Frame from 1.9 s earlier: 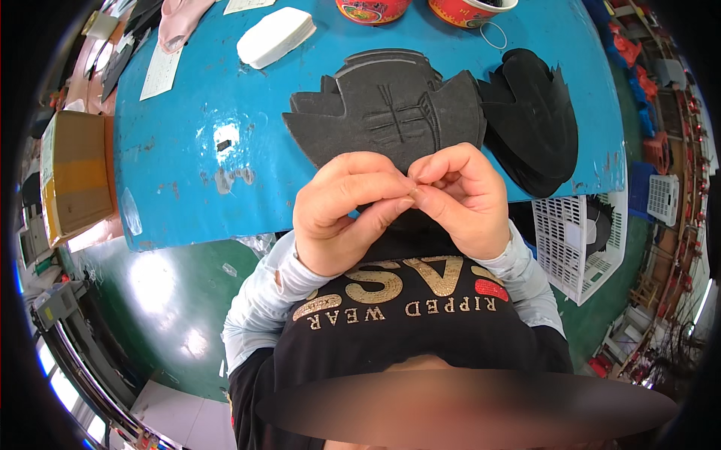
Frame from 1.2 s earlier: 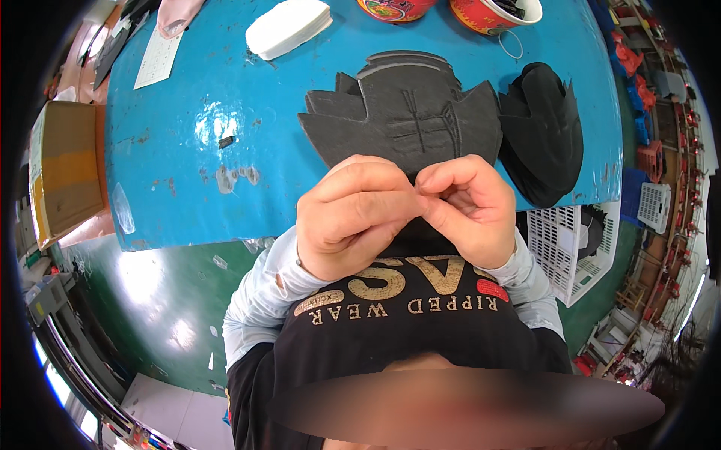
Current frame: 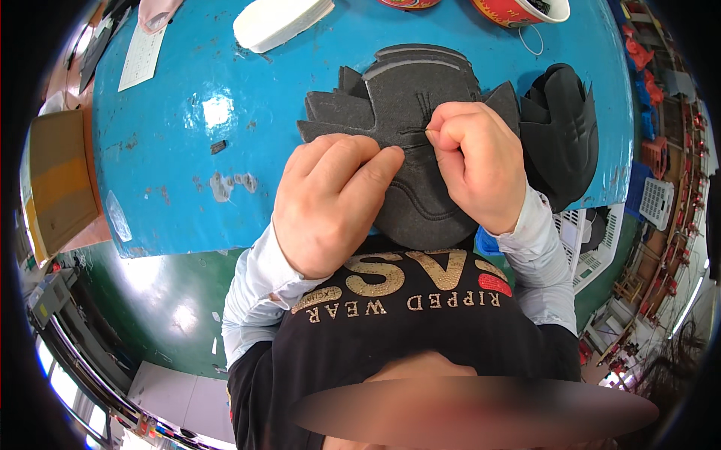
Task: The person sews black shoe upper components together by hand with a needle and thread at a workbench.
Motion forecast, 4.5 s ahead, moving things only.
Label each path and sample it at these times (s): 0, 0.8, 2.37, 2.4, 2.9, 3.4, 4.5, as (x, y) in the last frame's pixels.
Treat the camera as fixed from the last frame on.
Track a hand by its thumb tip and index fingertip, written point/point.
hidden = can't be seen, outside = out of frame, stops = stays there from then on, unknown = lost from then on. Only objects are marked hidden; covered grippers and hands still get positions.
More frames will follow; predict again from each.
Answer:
left hand: (366, 174)/(396, 150) (361, 167)/(402, 132) (363, 130)/(377, 108) (338, 136)/(347, 119) (250, 147)/(246, 122) (382, 212)/(381, 191) (403, 189)/(428, 179)
right hand: (439, 144)/(442, 135) (440, 140)/(425, 123) (494, 137)/(492, 127) (493, 144)/(492, 134) (488, 175)/(482, 170) (448, 212)/(457, 193) (460, 143)/(475, 139)

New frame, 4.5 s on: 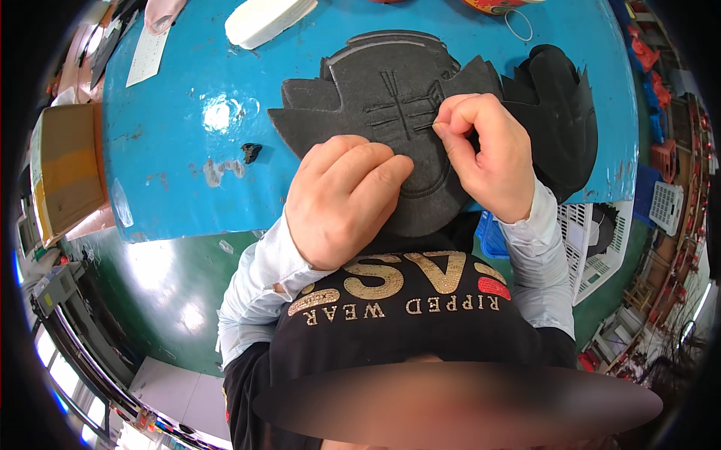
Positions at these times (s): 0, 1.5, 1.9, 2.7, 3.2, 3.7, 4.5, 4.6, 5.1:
left hand: (384, 175)/(405, 160) (390, 184)/(402, 171) (395, 171)/(411, 162) (396, 211)/(405, 197) (355, 169)/(373, 148) (348, 177)/(384, 138) (352, 165)/(374, 133) (352, 165)/(375, 134) (344, 150)/(366, 114)
right hand: (444, 128)/(456, 121) (437, 127)/(455, 122) (454, 130)/(447, 118) (426, 207)/(443, 192) (416, 134)/(414, 128) (436, 140)/(426, 122) (483, 124)/(499, 102) (471, 129)/(508, 106) (443, 139)/(488, 102)

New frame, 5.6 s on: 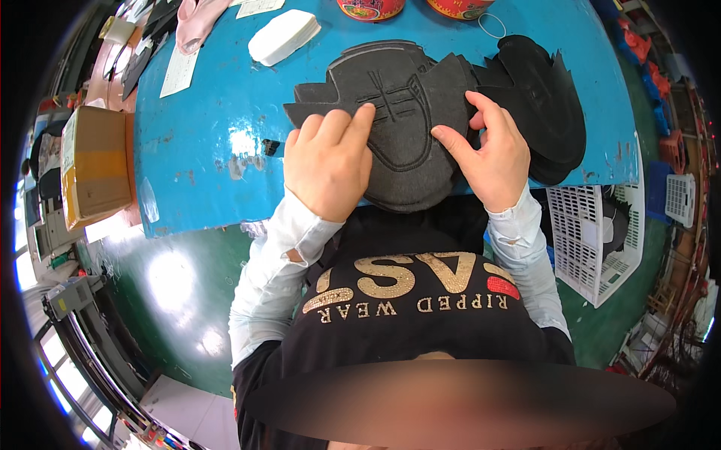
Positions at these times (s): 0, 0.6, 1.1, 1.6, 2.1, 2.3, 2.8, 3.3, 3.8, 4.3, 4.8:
black shoe upper piece: (394, 121) (393, 119) (395, 123) (649, 113) (538, 97) stops
left hand: (351, 142)/(366, 108) (346, 141)/(357, 112) (340, 128)/(361, 98) (341, 154)/(340, 128) (396, 169)/(405, 141) (393, 172)/(401, 148) (369, 155)/(377, 130) (356, 169)/(373, 151) (369, 156)/(390, 128) (388, 145)/(405, 111) (400, 192)/(393, 172)
right hand: (436, 133)/(471, 96) (447, 129)/(471, 112) (443, 124)/(462, 112) (632, 143)/(642, 153) (431, 167)/(435, 149) (411, 164)/(417, 145) (444, 135)/(458, 120) (429, 111)/(436, 98) (425, 109)/(429, 100) (436, 119)/(424, 108) (407, 185)/(409, 163)

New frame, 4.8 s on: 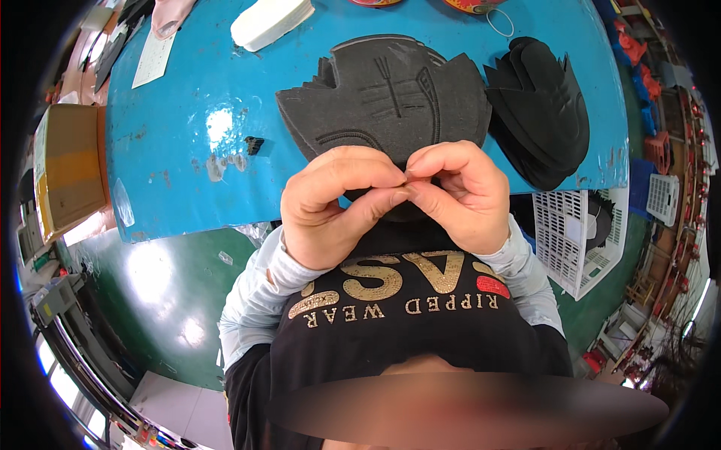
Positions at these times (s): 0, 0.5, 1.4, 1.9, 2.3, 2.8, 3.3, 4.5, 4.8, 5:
left hand: (400, 198)/(396, 179) (396, 207)/(394, 193) (357, 152)/(372, 134) (358, 152)/(384, 119) (355, 144)/(377, 116) (365, 154)/(389, 131) (360, 181)/(380, 153) (373, 188)/(390, 169) (379, 190)/(394, 170) (379, 188)/(396, 171)
right hand: (408, 191)/(412, 167) (416, 197)/(424, 170) (407, 120)/(410, 111) (420, 131)/(405, 111) (445, 124)/(431, 104) (437, 137)/(434, 116) (439, 107)/(439, 93) (429, 107)/(428, 96) (433, 105)/(443, 89) (427, 104)/(438, 88)

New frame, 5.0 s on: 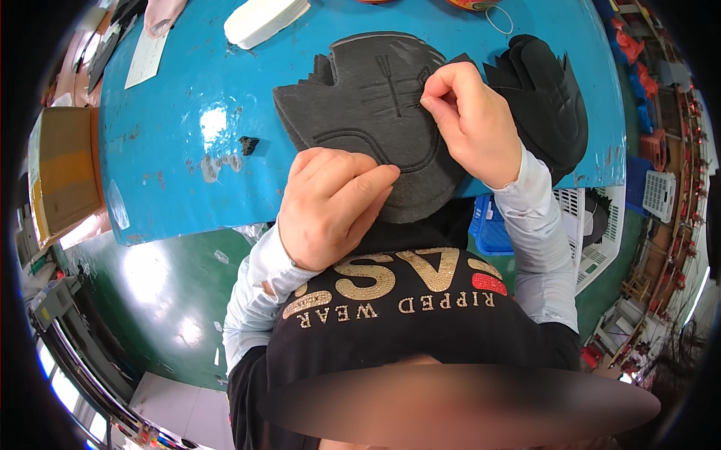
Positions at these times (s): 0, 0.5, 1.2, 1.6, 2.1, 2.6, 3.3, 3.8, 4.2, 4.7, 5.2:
left hand: (376, 189)/(394, 171) (386, 136)/(402, 105) (379, 142)/(402, 110) (375, 140)/(396, 108) (343, 172)/(349, 137) (377, 189)/(380, 170) (354, 158)/(364, 137) (352, 156)/(378, 119) (362, 149)/(372, 113) (278, 169)/(282, 148) (273, 168)/(271, 155)
right hand: (425, 103)/(436, 87) (419, 102)/(428, 96) (440, 98)/(435, 86) (442, 117)/(424, 101) (415, 168)/(411, 148) (391, 183)/(404, 156) (408, 114)/(421, 104) (414, 116)/(409, 102) (410, 128)/(393, 113) (438, 155)/(421, 142) (433, 152)/(413, 140)

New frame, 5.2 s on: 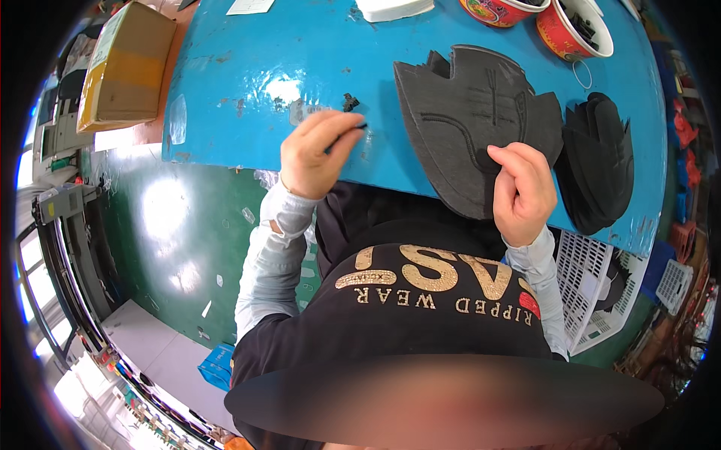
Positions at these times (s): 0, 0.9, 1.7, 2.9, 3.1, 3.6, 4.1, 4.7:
small bunch of black strips: (350, 102) (472, 161) hidden hidden (505, 156) hidden hidden hidden
left hand: (356, 135)/(361, 121) (444, 169)/(467, 134) (455, 146)/(476, 126) (471, 130)/(495, 112) (484, 163)/(497, 144) (473, 182)/(492, 172) (471, 170)/(487, 152) (444, 133)/(461, 116)
right hand: (504, 169)/(494, 150) (483, 176)/(494, 149) (522, 133)/(534, 121) (523, 130)/(520, 117) (506, 163)/(513, 144) (485, 175)/(503, 164) (490, 170)/(515, 159) (489, 118)/(505, 112)

